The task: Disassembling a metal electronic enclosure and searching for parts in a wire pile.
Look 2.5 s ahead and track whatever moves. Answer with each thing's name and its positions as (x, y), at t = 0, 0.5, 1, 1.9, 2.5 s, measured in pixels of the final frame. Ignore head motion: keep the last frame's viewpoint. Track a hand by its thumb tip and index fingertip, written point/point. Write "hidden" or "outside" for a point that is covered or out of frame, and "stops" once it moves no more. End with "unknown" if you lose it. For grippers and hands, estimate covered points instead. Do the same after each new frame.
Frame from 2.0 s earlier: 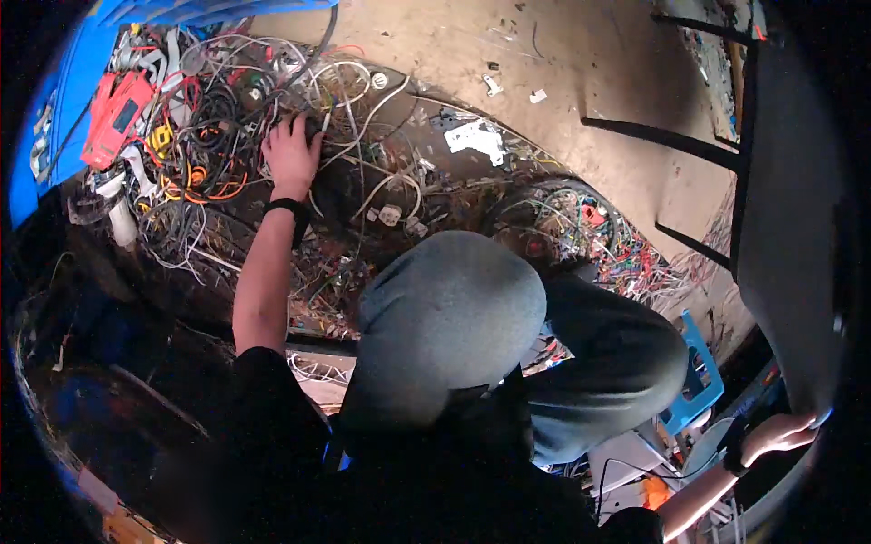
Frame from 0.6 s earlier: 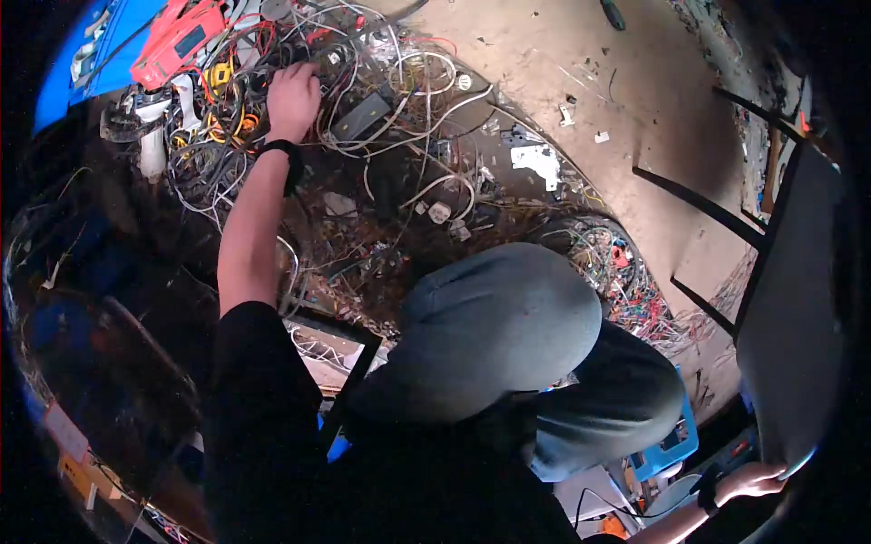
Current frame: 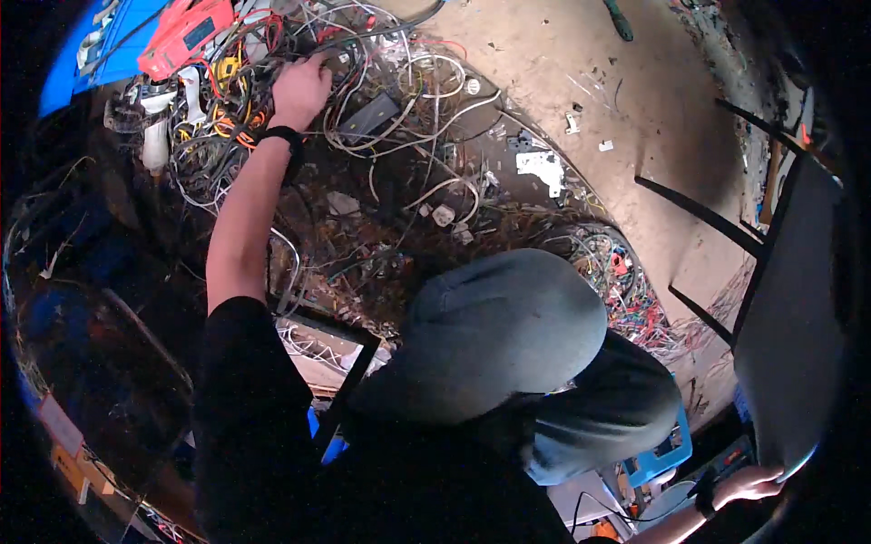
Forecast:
left hand: (326, 71)/(326, 56) (367, 104)/(358, 88) (380, 126)/(354, 107) (368, 117)/(399, 114) (318, 115)/(343, 120)

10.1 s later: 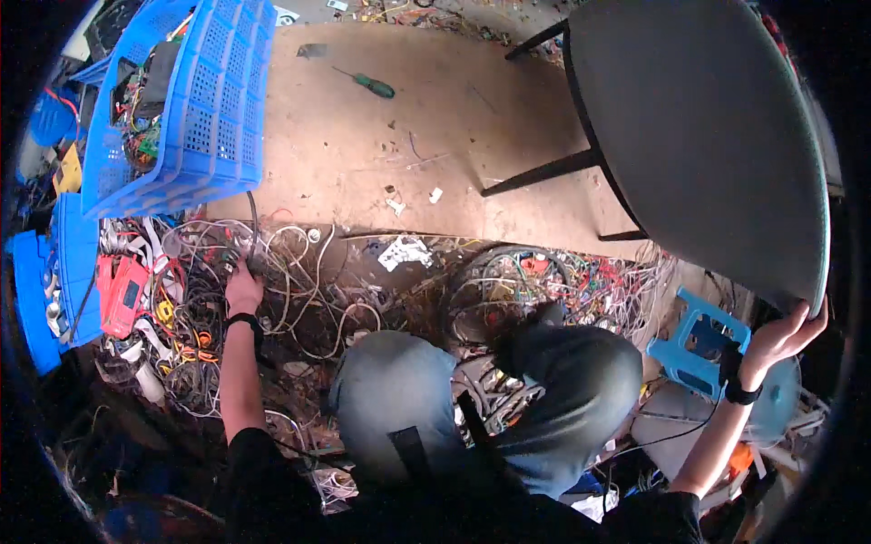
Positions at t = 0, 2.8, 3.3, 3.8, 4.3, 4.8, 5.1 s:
left hand: (257, 280)/(241, 258) (204, 113)/(177, 87) (167, 132)/(161, 99) (165, 135)/(162, 98) (170, 132)/(162, 101) stops

